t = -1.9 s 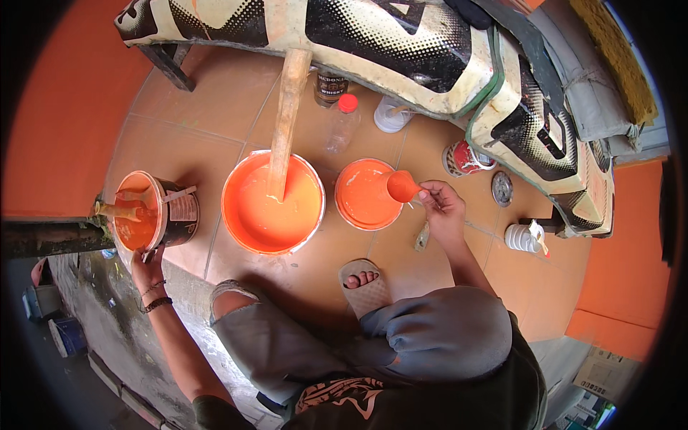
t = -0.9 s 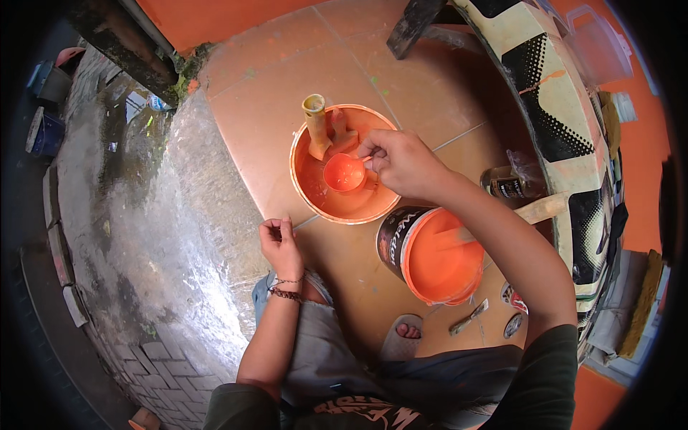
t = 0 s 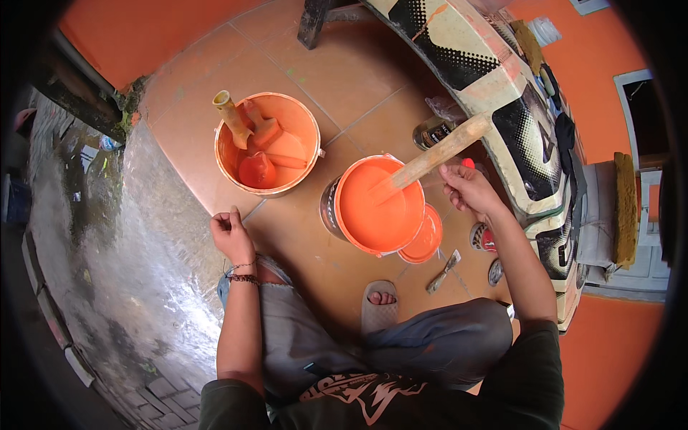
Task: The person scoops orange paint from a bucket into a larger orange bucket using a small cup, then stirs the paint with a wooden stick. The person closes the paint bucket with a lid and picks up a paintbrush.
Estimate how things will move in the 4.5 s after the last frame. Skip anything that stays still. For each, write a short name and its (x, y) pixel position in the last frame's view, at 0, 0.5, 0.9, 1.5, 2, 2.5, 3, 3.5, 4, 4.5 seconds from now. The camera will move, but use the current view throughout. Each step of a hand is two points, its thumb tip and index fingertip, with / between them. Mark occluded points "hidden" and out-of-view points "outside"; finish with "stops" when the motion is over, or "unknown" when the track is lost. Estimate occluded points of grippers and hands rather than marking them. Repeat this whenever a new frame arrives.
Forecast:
long wooden stirring stick: (430, 159) (494, 192) (575, 250) (579, 255) (476, 224) (472, 235) (513, 262) (488, 239) (532, 248) (555, 225)
left hand: (233, 209)/(231, 217) (268, 246)/(258, 240) (279, 249)/(261, 241) (278, 249)/(259, 240) (276, 246)/(259, 239) (274, 247)/(257, 239) (276, 245)/(258, 237) (273, 244)/(258, 236) (371, 235)/(367, 221) (594, 269)/(588, 147)
right hand: (442, 166)/(445, 185) (480, 187)/(476, 182) (564, 243)/(557, 233) (572, 245)/(564, 235) (512, 218)/(500, 216) (508, 240)/(498, 239) (549, 267)/(539, 260) (519, 241)/(509, 234) (528, 243)/(519, 231) (475, 226)/(478, 187)

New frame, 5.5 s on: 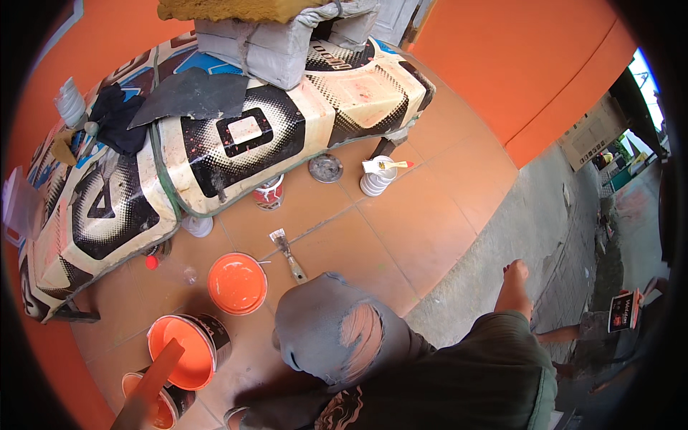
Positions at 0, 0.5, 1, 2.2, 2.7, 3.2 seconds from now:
long wooden stirring stick: hidden hidden (136, 405) hidden hidden (150, 423)
right hand: (520, 259)/(512, 262) (500, 276)/(500, 280) (501, 275)/(499, 276) (500, 254)/(501, 262) (494, 255)/(495, 264) (489, 241)/(489, 253)

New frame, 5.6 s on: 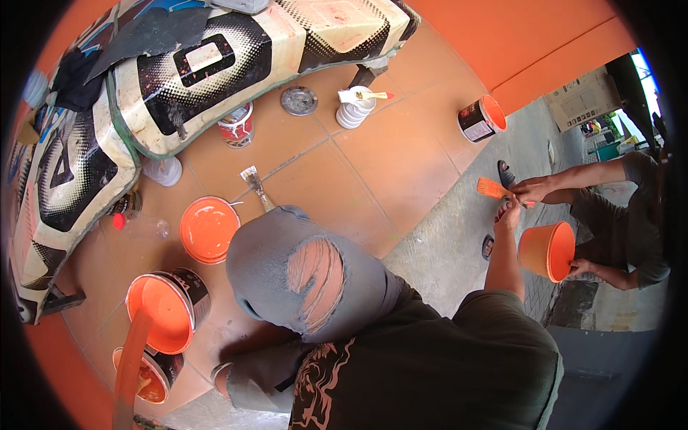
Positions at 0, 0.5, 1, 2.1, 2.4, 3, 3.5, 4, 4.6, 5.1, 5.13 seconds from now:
long wooden stirring stick: hidden hidden hidden (171, 419) (175, 416) (167, 400) (164, 398) (168, 406) (152, 421) (149, 410) (150, 410)
wide paintbrush with red-tipped handle: (501, 192) (508, 185) (405, 148) (199, 206) (141, 335) (146, 287) (138, 279) (144, 254) (120, 319) (133, 290) (134, 286)
right hand: (513, 195)/(506, 200) (513, 183)/(510, 184) (413, 145)/(411, 136) (205, 189)/(194, 192) (140, 329)/(131, 322) (143, 282)/(139, 277) (137, 275)/(133, 268) (141, 250)/(138, 244) (104, 306)/(109, 308) (119, 281)/(122, 279) (121, 277)/(124, 275)

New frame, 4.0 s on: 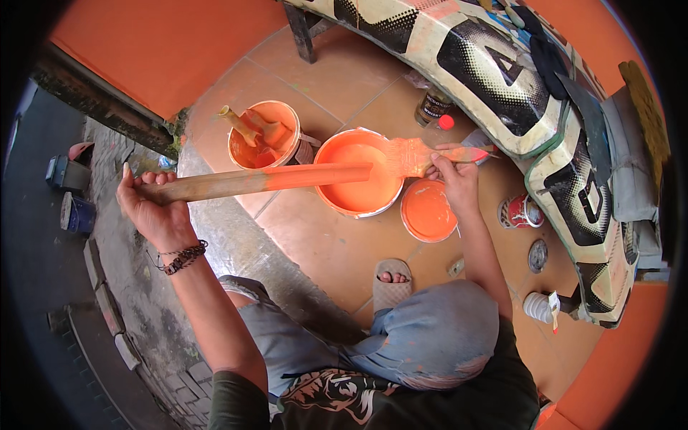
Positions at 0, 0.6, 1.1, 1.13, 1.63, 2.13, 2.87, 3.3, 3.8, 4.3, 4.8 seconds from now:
long wooden stirring stick: (256, 181) (252, 165) (269, 164) (270, 165) (264, 170) (254, 173) (256, 154) (261, 149) (251, 149) stops
wide paintbrush with red-tipped handle: (429, 157) (385, 137) (395, 145) (396, 146) (413, 156) (423, 152) (418, 153) (395, 141) (384, 153) (422, 158) (393, 150)
left hand: (125, 172)/(138, 183) (145, 171)/(159, 167) (149, 170)/(160, 163) (149, 171)/(160, 164) (131, 177)/(142, 167) (128, 182)/(133, 143) (119, 132)/(142, 91) (116, 137)/(132, 108) (119, 140)/(133, 117) (103, 143)/(115, 129) (126, 124)/(146, 132)
right hand: (434, 154)/(435, 148) (400, 118)/(391, 122) (403, 129)/(401, 131) (406, 131)/(403, 133) (417, 144)/(414, 149) (431, 153)/(427, 144) (439, 158)/(436, 146) (420, 148)/(416, 132) (401, 150)/(397, 144) (436, 155)/(431, 149) (411, 148)/(407, 141)

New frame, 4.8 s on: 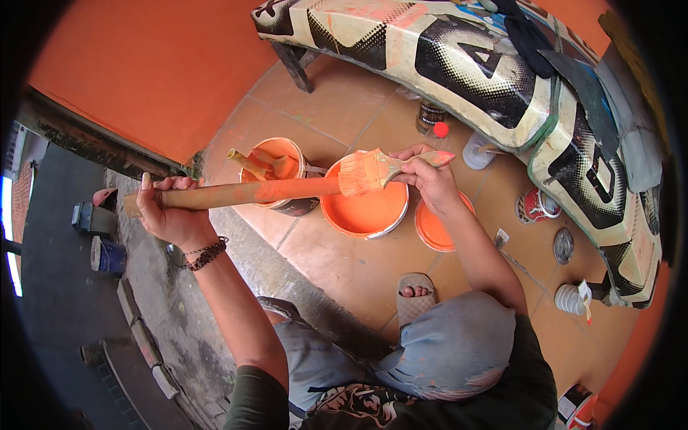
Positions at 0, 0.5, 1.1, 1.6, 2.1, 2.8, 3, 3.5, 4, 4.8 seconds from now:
long wooden stirring stick: (249, 192) (256, 200) (239, 210) (251, 202) (260, 197) (193, 200) (172, 201) (179, 191) (175, 185) (217, 175)
wide paintbrush with red-tipped handle: (389, 169) (363, 158) (406, 172) (419, 168) (419, 180) (448, 196) (457, 194) (476, 187) (478, 181) (482, 180)
left hand: (139, 182)/(158, 187) (145, 211)/(156, 204) (123, 231)/(130, 215) (120, 217)/(134, 221) (133, 217)/(139, 219) (103, 225)/(110, 226) (92, 197)/(98, 201) (115, 168)/(120, 175) (117, 161)/(119, 165) (184, 141)/(186, 149)
right hand: (406, 163)/(402, 157) (391, 152)/(382, 144) (417, 158)/(412, 160) (433, 164)/(428, 158) (441, 181)/(437, 172) (470, 202)/(466, 190) (480, 201)/(477, 189) (497, 194)/(495, 183) (502, 186)/(499, 174) (504, 187)/(501, 174)

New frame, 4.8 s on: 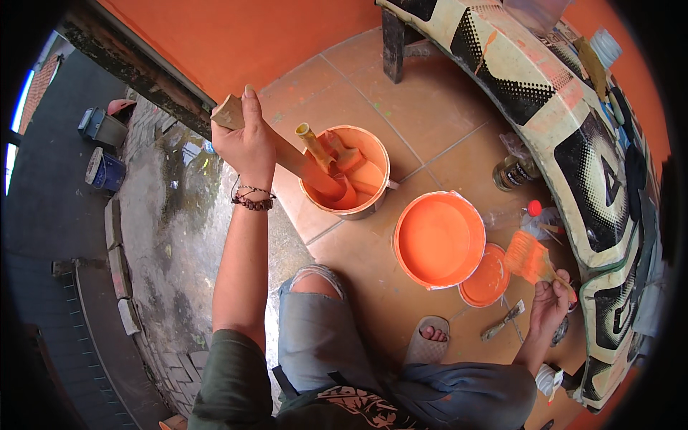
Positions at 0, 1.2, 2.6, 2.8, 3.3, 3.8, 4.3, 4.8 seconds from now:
round paint bucket lid: (484, 276) (484, 276) (484, 276) (484, 276) (484, 276) (483, 276) (491, 303) (507, 312)
left hand: (253, 92)/(250, 102) (253, 175)/(248, 185) (247, 230)/(239, 236) (300, 255)/(290, 253) (452, 306)/(444, 297) (454, 292)/(452, 282) (450, 307)/(454, 301) (448, 316)/(458, 302)

